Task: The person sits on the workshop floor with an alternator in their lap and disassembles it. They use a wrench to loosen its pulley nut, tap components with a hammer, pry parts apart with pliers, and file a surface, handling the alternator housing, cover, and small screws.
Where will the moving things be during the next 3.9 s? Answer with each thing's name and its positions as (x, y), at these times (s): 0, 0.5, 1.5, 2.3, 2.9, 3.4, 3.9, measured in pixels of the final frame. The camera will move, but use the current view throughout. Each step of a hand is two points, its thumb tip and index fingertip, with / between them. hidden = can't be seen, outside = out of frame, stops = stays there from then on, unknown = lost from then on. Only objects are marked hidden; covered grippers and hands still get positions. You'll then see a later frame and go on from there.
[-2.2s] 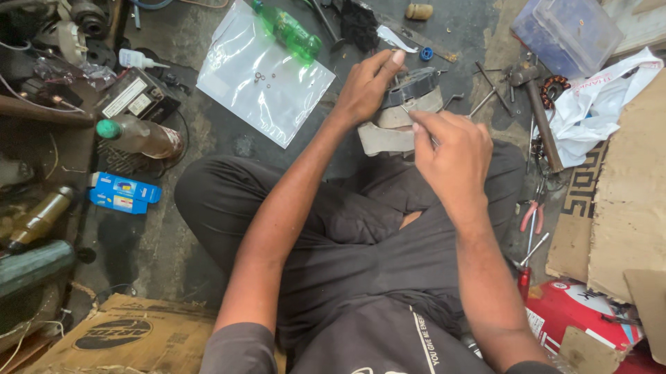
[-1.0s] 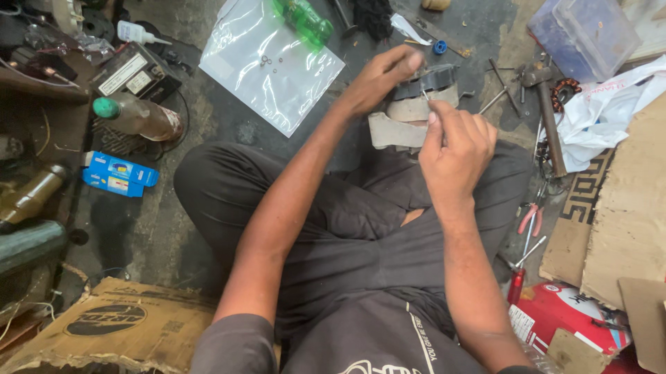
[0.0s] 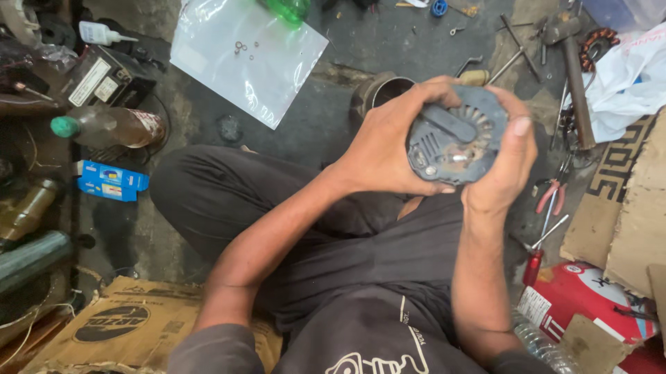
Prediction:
alternator with dark rear cover: (456, 137) (430, 111) (434, 110) (447, 117) (446, 131) (449, 134) (451, 127)
left hand: (446, 188)/(450, 95) (414, 162)/(414, 42) (412, 152)/(416, 52) (415, 154)/(433, 80) (410, 147)/(412, 110) (412, 146)/(419, 111) (410, 148)/(425, 102)
right hand: (526, 117)/(490, 87) (454, 103)/(460, 63) (417, 111)/(425, 52) (420, 86)/(442, 64) (406, 111)/(412, 100) (409, 117)/(414, 101) (407, 105)/(423, 91)

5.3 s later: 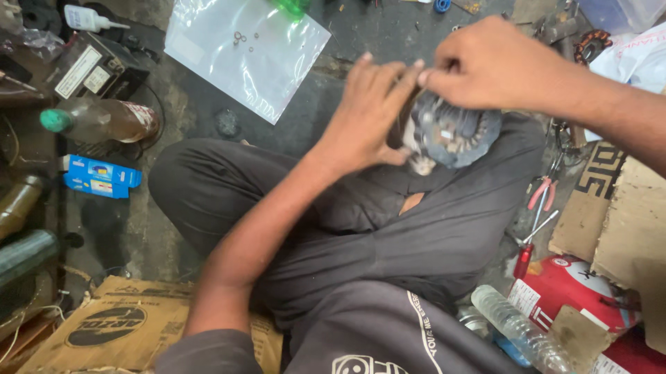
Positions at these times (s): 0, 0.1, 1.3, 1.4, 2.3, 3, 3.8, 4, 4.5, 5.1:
alternator with dark rear cover: (453, 127) (453, 119) (455, 110) (453, 108) (444, 119) (452, 119) (460, 113) (458, 116) (462, 125) (450, 117)
left hand: (406, 158)/(418, 71) (417, 153)/(422, 60) (440, 153)/(447, 57) (440, 154)/(446, 55) (443, 154)/(437, 46) (433, 153)/(439, 69) (430, 157)/(440, 64) (426, 153)/(441, 68) (424, 155)/(444, 77) (428, 157)/(431, 71)
right hand: (430, 80)/(446, 72) (441, 66)/(456, 65) (475, 84)/(476, 88) (476, 82)/(480, 85) (441, 160)/(430, 90) (430, 123)/(442, 84) (473, 60)/(471, 64) (461, 71)/(475, 70) (446, 91)/(476, 84) (483, 120)/(472, 103)

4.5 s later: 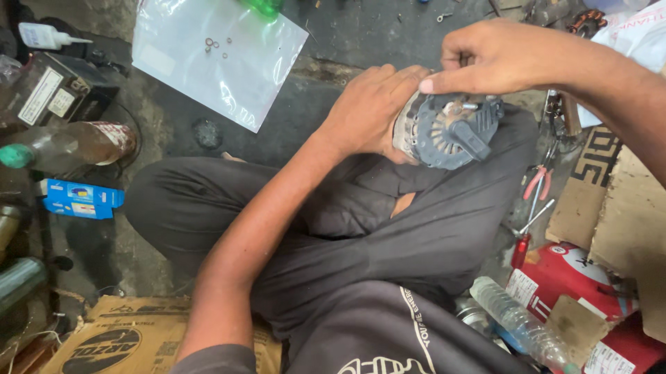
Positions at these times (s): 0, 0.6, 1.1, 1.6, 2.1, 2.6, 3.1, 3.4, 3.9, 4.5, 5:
alternator with dark rear cover: (450, 125) (436, 119) (439, 109) (441, 111) stops
wooden-handled screwdriver: hidden hidden hidden hidden (530, 81) (496, 198) hidden hidden hidden hidden hidden
thin metal pin: hidden (452, 76) (550, 91) hidden hidden hidden (457, 144) hidden hidden hidden hidden
left hand: (412, 157)/(429, 76) (418, 157)/(415, 69) (425, 169)/(388, 73) (432, 157)/(413, 67) (437, 161)/(430, 66) (434, 162)/(424, 65) (434, 166)/(427, 70) (434, 164)/(429, 68) (431, 170)/(430, 73) (427, 168)/(434, 70) (424, 162)/(451, 58)
right hand: (431, 90)/(463, 80) (470, 125)/(457, 108) (534, 86)/(532, 76) (469, 56)/(472, 66) (553, 117)/(554, 105) (538, 183)/(530, 164) (461, 158)/(463, 141) (462, 157)/(458, 145) (466, 156)/(455, 142) (465, 152)/(461, 146) (491, 160)/(492, 148)

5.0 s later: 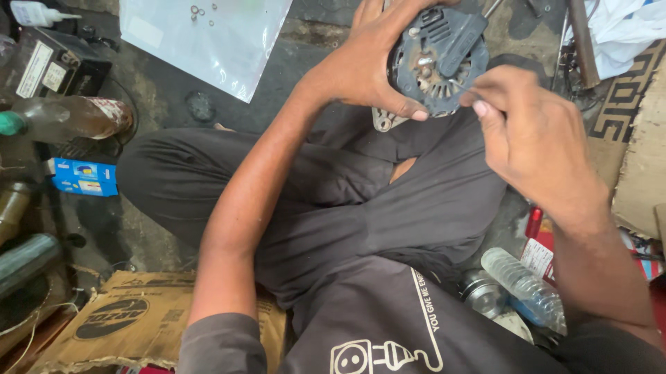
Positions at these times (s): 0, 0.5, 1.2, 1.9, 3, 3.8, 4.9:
alternator with dark rear cover: (437, 62) (436, 61) (437, 62) (436, 62) (435, 65) (430, 35) (437, 69)
wooden-handled screwdriver: hidden hidden hidden hidden hidden (453, 115) (487, 122)
thin metal pin: hidden hidden hidden (446, 74) hidden hidden (507, 51)
left hand: (419, 119)/outside (423, 118)/outside (423, 124)/(446, 5) (427, 128)/(449, 2) (425, 128)/(451, 4) (432, 83)/outside (437, 58)/(431, 58)
right hand: (485, 101)/(484, 88) (466, 90)/(455, 72) (469, 88)/(457, 67) (471, 80)/(462, 67) (460, 74)/(451, 56) (480, 55)/(472, 27) (495, 64)/(508, 46)

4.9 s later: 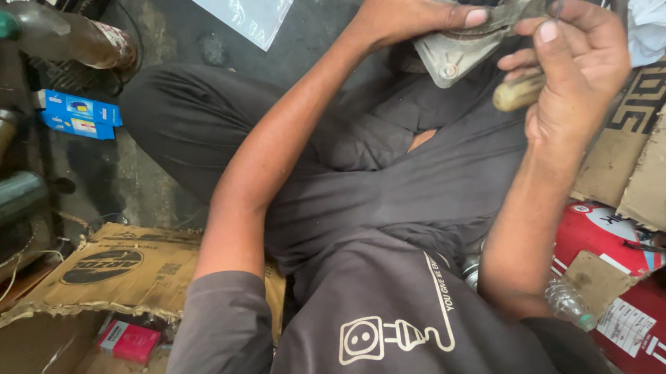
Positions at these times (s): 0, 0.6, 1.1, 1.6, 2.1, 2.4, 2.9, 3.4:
alternator with dark rear cover: (473, 31) (473, 12) outside outside (462, 15) (476, 17) (486, 16) (487, 19)
wooden-handled screwdriver: (518, 93) hidden hidden (537, 72) (521, 88) (584, 39) hidden hidden
pink-handled needle-nose pliers: hidden (576, 126) (576, 126) (576, 126) (576, 126) (576, 126) (594, 121) (546, 73)
left hand: (478, 15)/(467, 20) (481, 20)/outside unknown
right hand: (544, 23)/(559, 6) outside outside (575, 15)/outside (559, 63)/(581, 46) (581, 88)/(607, 83) (583, 120)/(582, 131) (532, 103)/(534, 91)

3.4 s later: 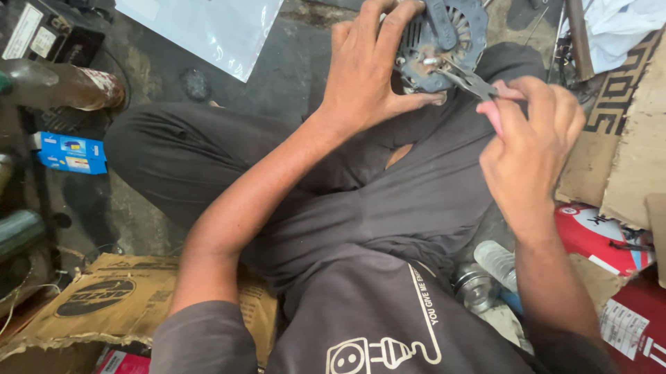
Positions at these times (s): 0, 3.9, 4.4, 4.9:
pink-handled needle-nose pliers: (489, 93) (454, 193) (418, 208) (418, 208)
left hand: (435, 102)/(414, 4) (416, 102)/outside (428, 108)/outside (435, 107)/(397, 27)
right hand: (493, 117)/(494, 105) (464, 216)/(463, 208) unknown

